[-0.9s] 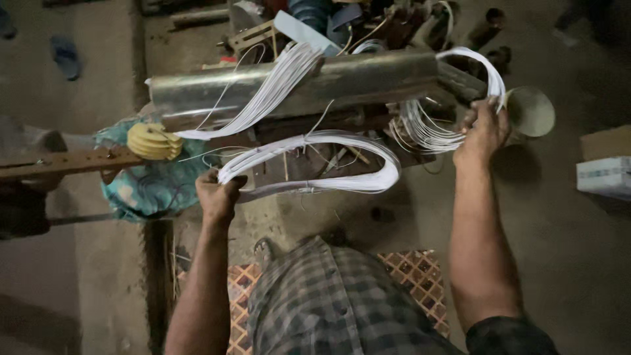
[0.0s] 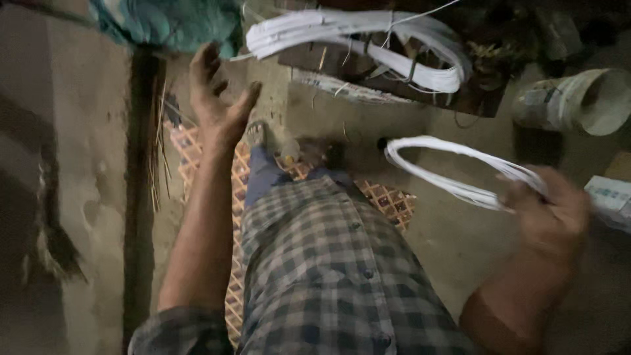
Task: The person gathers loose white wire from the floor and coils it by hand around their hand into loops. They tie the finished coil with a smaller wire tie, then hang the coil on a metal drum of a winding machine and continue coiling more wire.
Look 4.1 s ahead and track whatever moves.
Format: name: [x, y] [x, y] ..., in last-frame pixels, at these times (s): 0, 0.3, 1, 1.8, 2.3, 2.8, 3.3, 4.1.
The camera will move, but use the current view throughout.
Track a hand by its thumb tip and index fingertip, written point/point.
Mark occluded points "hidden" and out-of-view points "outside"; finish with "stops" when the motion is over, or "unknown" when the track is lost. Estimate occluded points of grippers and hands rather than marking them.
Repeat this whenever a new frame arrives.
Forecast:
small round white wire coil: [463, 175] [383, 161] [232, 197] [194, 185] [159, 85] [251, 59] [287, 44] hidden
left hand: [258, 86]/[210, 47] [242, 179]/[235, 172] [180, 203]/[183, 196] [174, 205]/[175, 199] [125, 113]/[127, 104] [135, 110]/[141, 111] [128, 112]/[127, 109] [128, 108]/[128, 107]
right hand: [513, 178]/[509, 178] [425, 162]/[411, 166] [267, 180]/[267, 173] [210, 179]/[210, 178] [184, 79]/[182, 79] [252, 63]/[265, 64] [284, 48]/[298, 53] [238, 55]/[242, 55]

